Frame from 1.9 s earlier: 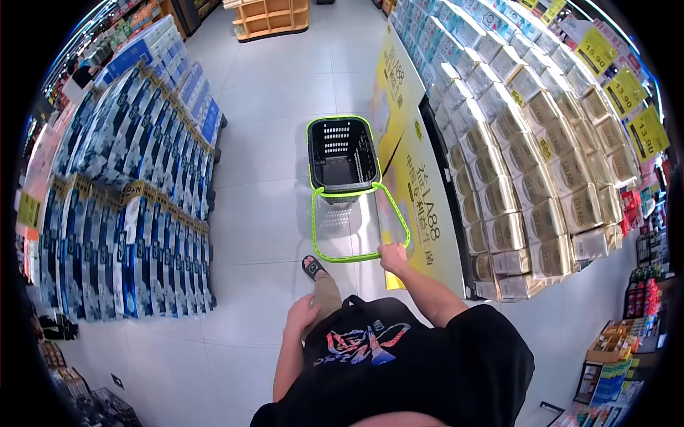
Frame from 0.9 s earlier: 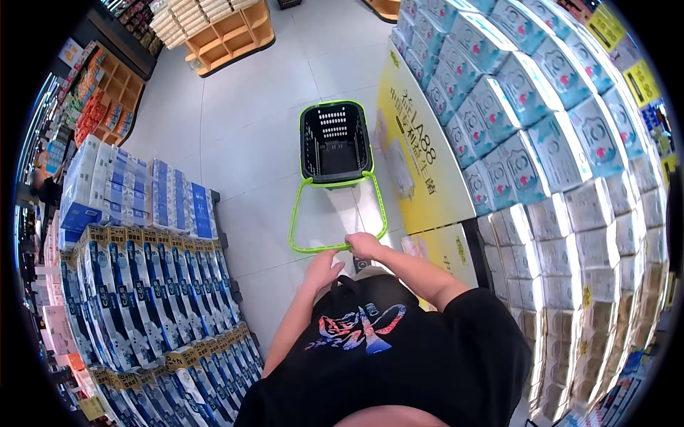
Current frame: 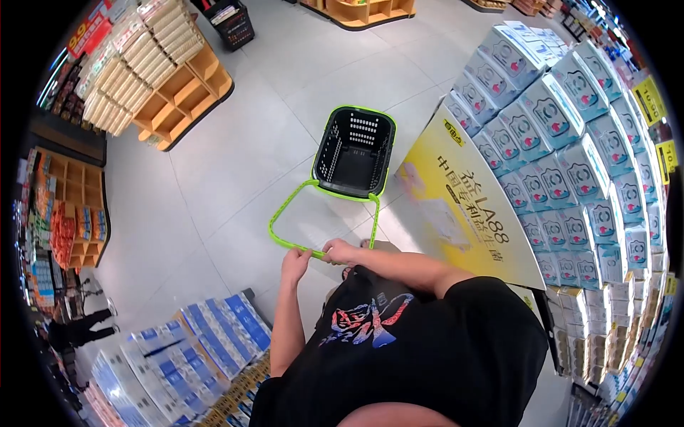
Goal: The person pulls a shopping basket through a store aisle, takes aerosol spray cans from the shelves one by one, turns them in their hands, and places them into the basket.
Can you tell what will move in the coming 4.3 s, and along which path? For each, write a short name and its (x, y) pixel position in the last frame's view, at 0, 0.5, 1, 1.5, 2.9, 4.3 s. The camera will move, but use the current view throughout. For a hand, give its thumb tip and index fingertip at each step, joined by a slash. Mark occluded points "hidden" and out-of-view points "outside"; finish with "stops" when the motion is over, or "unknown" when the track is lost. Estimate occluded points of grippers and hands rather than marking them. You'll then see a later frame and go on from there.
black shopping basket with green handle: (354, 153) (364, 115) (377, 96) (389, 86) (461, 79) (465, 82)
left hand: (310, 250)/(303, 258) (296, 159)/(296, 162) (292, 99)/(289, 105) (316, 59)/(321, 55) (420, 32)/(422, 33) (443, 39)/(442, 42)
right hand: (321, 260)/(322, 254) (299, 165)/(298, 165) (296, 112)/(297, 113) (312, 72)/(319, 73) (427, 69)/(427, 73) (449, 78)/(449, 83)

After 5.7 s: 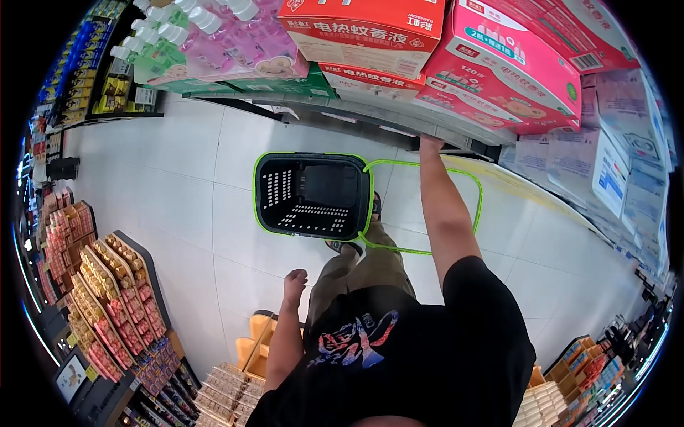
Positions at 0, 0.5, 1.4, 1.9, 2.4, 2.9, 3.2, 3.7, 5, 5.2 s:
red-capped spray can with blue and white label: hidden hidden (297, 293) (267, 323) (261, 336) (271, 343) (266, 347) (265, 348) (262, 343) (267, 341)
left hand: (304, 271)/(306, 271) (316, 258)/(315, 255) (236, 304)/(237, 279) (204, 335)/(204, 311) (209, 339)/(203, 317) (229, 338)/(231, 320) (246, 356)/(221, 348) (248, 364)/(242, 334) (255, 361)/(264, 328) (253, 358)/(268, 328)
right hand: (418, 124)/(434, 114) (427, 130)/(434, 122) (304, 342)/(310, 284) (278, 371)/(276, 321) (267, 382)/(263, 343) (271, 387)/(261, 351) (273, 383)/(264, 338) (275, 394)/(254, 345) (266, 365)/(249, 329) (280, 359)/(254, 322)

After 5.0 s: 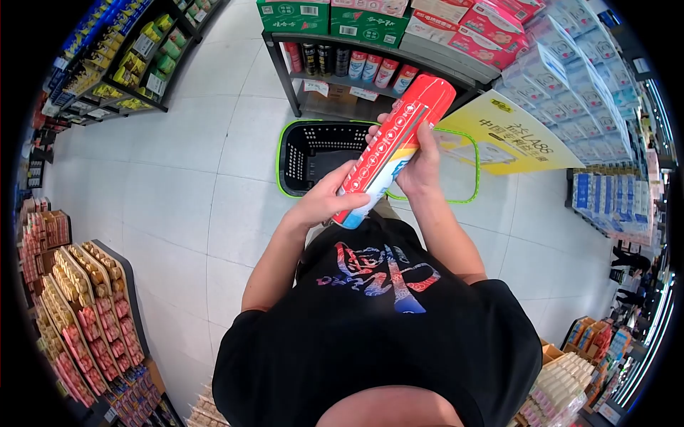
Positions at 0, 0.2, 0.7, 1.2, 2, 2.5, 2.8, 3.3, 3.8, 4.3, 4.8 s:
red-capped spray can with blue and white label: (392, 149) (395, 151) (385, 144) (369, 156) (315, 150) (305, 154) stops
left hand: (369, 198)/(372, 165) (365, 197)/(373, 173) (372, 185)/(367, 152) (365, 172)/(358, 153) (318, 157)/(308, 151) (309, 159)/(300, 153) (310, 159)/(300, 155) (321, 169)/(308, 168) (352, 144)/(352, 143) (378, 150)/(378, 148) (380, 165)/(379, 163)
right hand: (428, 120)/(395, 110) (437, 119)/(396, 111) (375, 162)/(382, 128) (360, 170)/(365, 147) (314, 161)/(313, 146) (307, 162)/(304, 149) (306, 162)/(304, 147) (322, 167)/(322, 154) (385, 126)/(387, 120) (416, 83)/(431, 73) (419, 90)/(430, 83)

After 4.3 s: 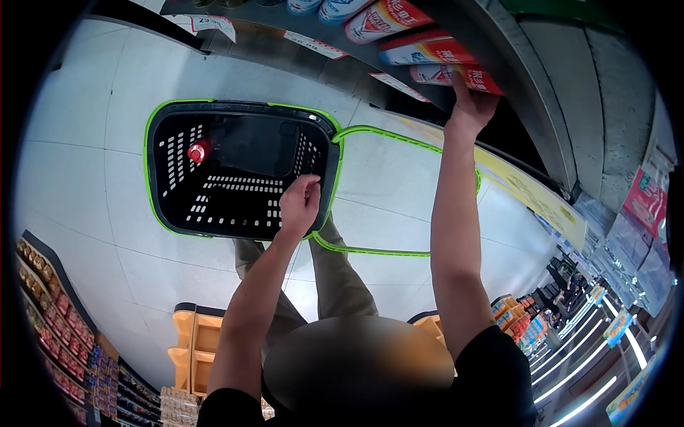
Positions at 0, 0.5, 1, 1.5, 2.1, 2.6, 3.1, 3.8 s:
red-capped spray can with pink and white label: (454, 77) (467, 107) (413, 337) outside hidden hidden hidden hidden
left hand: (315, 184)/(316, 179) (313, 224)/(311, 218) (314, 359)/(291, 340) outside outside unknown
right hand: (450, 74)/(491, 66) (452, 101)/(480, 92) (413, 362)/(446, 303) unknown

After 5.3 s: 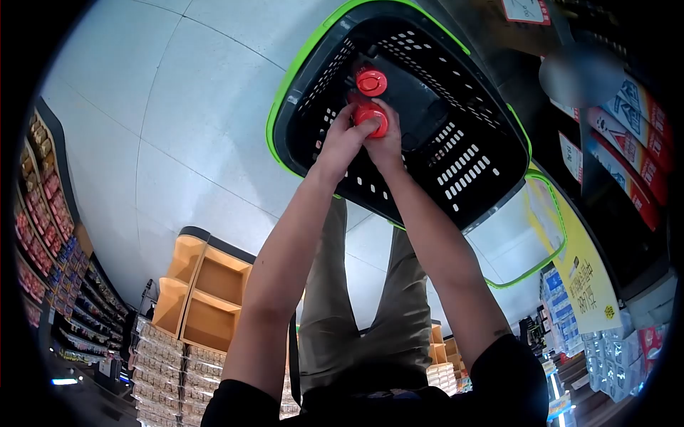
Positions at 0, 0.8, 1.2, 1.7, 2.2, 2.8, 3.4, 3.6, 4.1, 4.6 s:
red-capped spray can with pink and white label: (368, 115) (354, 103) stops
left hand: (377, 118)/(361, 105) (363, 113)/(345, 92) (367, 116)/(337, 90) (511, 185)/(520, 155) (510, 238)/(519, 214) (474, 236)/(479, 213) (391, 227)/(385, 206) (385, 225)/(378, 204) (375, 222)/(369, 201) (376, 218)/(369, 198)
right hand: (356, 130)/(375, 100) (344, 114)/(365, 87) (377, 132)/(388, 112) (571, 187)/(580, 186) (629, 178)/(636, 186) (620, 141)/(616, 125) unknown

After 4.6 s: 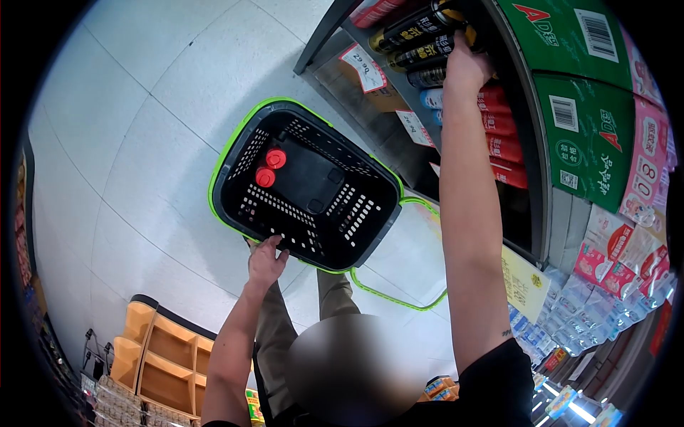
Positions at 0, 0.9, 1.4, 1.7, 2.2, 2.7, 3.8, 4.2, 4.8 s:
black and gold spray can with yellow nozzle: (427, 50) (428, 55) (423, 67) (401, 124) (435, 350) (510, 394) (545, 399) (554, 394) (561, 391)
left hand: (285, 251)/(279, 238) (282, 251)/(278, 237) (282, 249)/(278, 234) (293, 248)/(278, 216) outside/(445, 415) outside outside outside unknown
right hand: (451, 28)/(477, 37) (433, 43)/(473, 41) (421, 65)/(463, 57) (432, 133)/(492, 101) unknown

